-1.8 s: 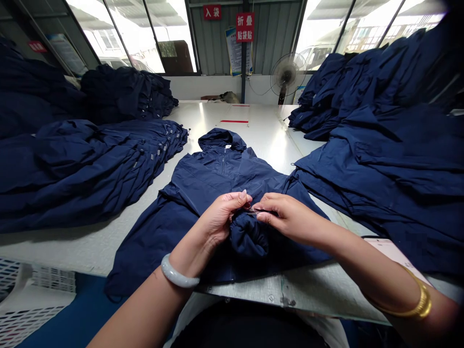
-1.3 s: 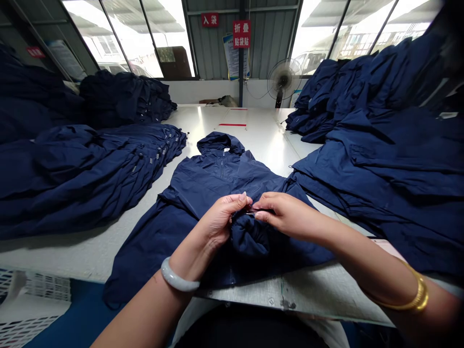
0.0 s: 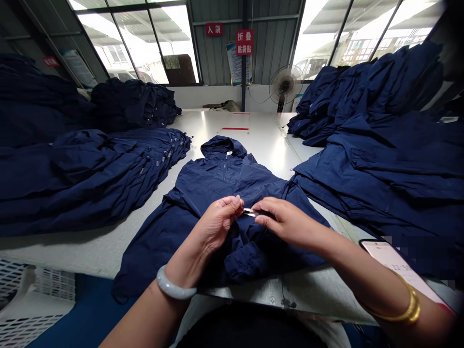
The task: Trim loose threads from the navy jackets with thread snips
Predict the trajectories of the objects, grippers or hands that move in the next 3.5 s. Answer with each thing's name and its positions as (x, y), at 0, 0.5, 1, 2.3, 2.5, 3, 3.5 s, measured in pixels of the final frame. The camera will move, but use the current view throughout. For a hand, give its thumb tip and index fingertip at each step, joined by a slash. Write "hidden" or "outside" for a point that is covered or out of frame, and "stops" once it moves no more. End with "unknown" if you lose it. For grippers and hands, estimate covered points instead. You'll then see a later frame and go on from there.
navy hooded jacket: (223, 205) (224, 213) (220, 217) (226, 217) (225, 217) (224, 214) (226, 214)
thread snips: (255, 213) (241, 238) (267, 229) (286, 233) (275, 241) (278, 240) (278, 247)
left hand: (245, 202)/(245, 205) (129, 279)/(133, 305) (134, 288)/(137, 286) (245, 252)/(242, 249) (230, 234)/(237, 229) (239, 234)/(244, 231) (237, 231)/(243, 233)
right hand: (253, 222)/(249, 218) (230, 248)/(229, 246) (257, 232)/(261, 232) (277, 233)/(274, 239) (262, 249)/(261, 241) (267, 230)/(274, 234) (270, 224)/(270, 233)

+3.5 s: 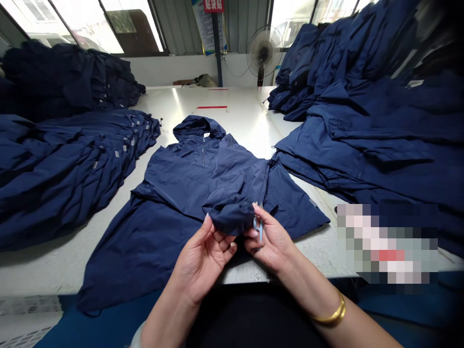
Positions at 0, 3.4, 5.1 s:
navy hooded jacket: (201, 203) (222, 178) (212, 176)
thread snips: (259, 228) (282, 161) (254, 141)
left hand: (215, 219)/(221, 220) (193, 180)/(198, 173) (257, 182)/(265, 170)
right hand: (250, 207)/(250, 216) (277, 161)/(269, 161) (253, 145)/(247, 146)

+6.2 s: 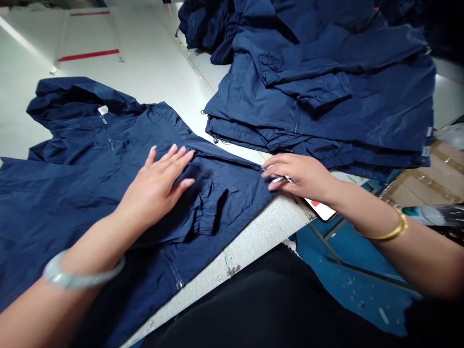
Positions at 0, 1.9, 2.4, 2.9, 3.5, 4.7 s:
navy hooded jacket: (127, 198) (127, 220) (136, 193) (98, 201) (42, 225) (43, 206)
thread snips: (279, 179) hidden hidden (82, 104) (61, 140) (79, 124)
left hand: (191, 181)/(194, 155) (189, 250)/(190, 206) (217, 207)/(221, 193) (192, 208)/(194, 195) outside outside

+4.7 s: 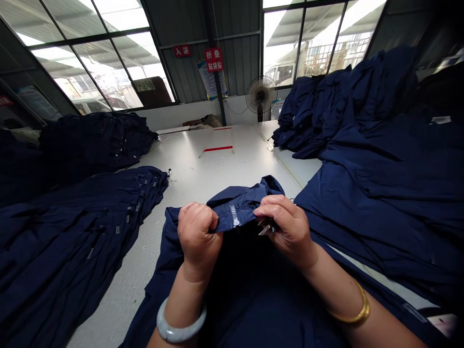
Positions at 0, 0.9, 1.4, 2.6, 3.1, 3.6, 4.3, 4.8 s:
navy hooded jacket: (239, 280) (246, 277) (245, 277) (251, 275) (252, 276) (251, 275) (254, 282) (246, 276)
thread snips: (265, 227) (278, 197) hidden (260, 216) (261, 217) (277, 203) (270, 200) (270, 198)
left hand: (210, 217)/(213, 232) (233, 213)/(234, 212) (244, 210)/(241, 211) (246, 215)/(247, 216) (247, 217)/(247, 215) (252, 213)/(249, 213) (247, 218)/(246, 220) (244, 214)/(243, 222)
right hand: (263, 216)/(255, 215) (262, 197)/(268, 207) (268, 200)/(260, 190) (254, 217)/(249, 208) (257, 219)/(251, 215) (266, 203)/(262, 196) (261, 199)/(258, 193) (260, 199)/(257, 194)

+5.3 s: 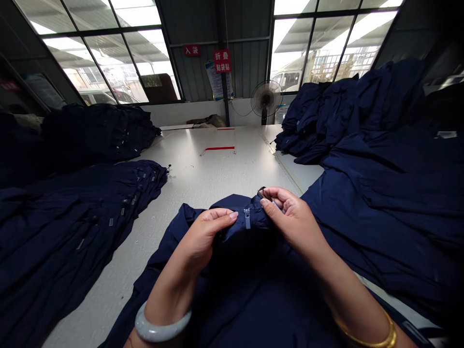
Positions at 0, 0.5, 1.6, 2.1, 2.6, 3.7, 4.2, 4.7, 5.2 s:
navy hooded jacket: (241, 282) (229, 277) stops
thread snips: (270, 201) (246, 229) (269, 207) (247, 217) (249, 219) (244, 215) (249, 218) stops
left hand: (240, 214)/(239, 225) (230, 205)/(229, 213) (229, 204)/(230, 214) (232, 205)/(231, 215) (234, 207)/(232, 216) (233, 203)/(235, 210) stops
right hand: (262, 199)/(259, 193) (239, 232)/(238, 221) (259, 208)/(263, 202) (247, 220)/(249, 219) (244, 220)/(244, 213) (246, 220)/(243, 211) (246, 220)/(245, 219) stops

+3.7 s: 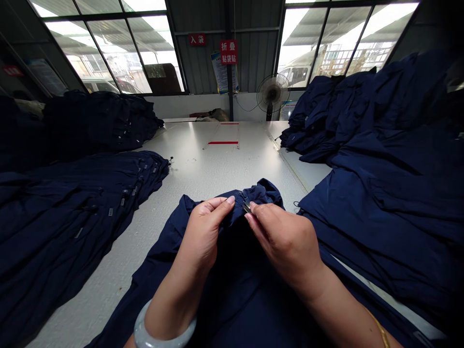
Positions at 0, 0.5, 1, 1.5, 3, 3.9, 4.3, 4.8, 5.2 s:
navy hooded jacket: (236, 278) (237, 278) (237, 277) (237, 275) (237, 272) stops
thread snips: (250, 212) (255, 214) (257, 214) (256, 214) (255, 216) (258, 214) (256, 215) (261, 209) (256, 215)
right hand: (252, 217)/(249, 207) (252, 216)/(251, 216) (252, 216)/(252, 219) (253, 216)/(252, 216) (250, 217)/(250, 214) (253, 215)/(252, 216) (252, 215)/(254, 218) (257, 212)/(257, 213) (251, 215)/(252, 214)

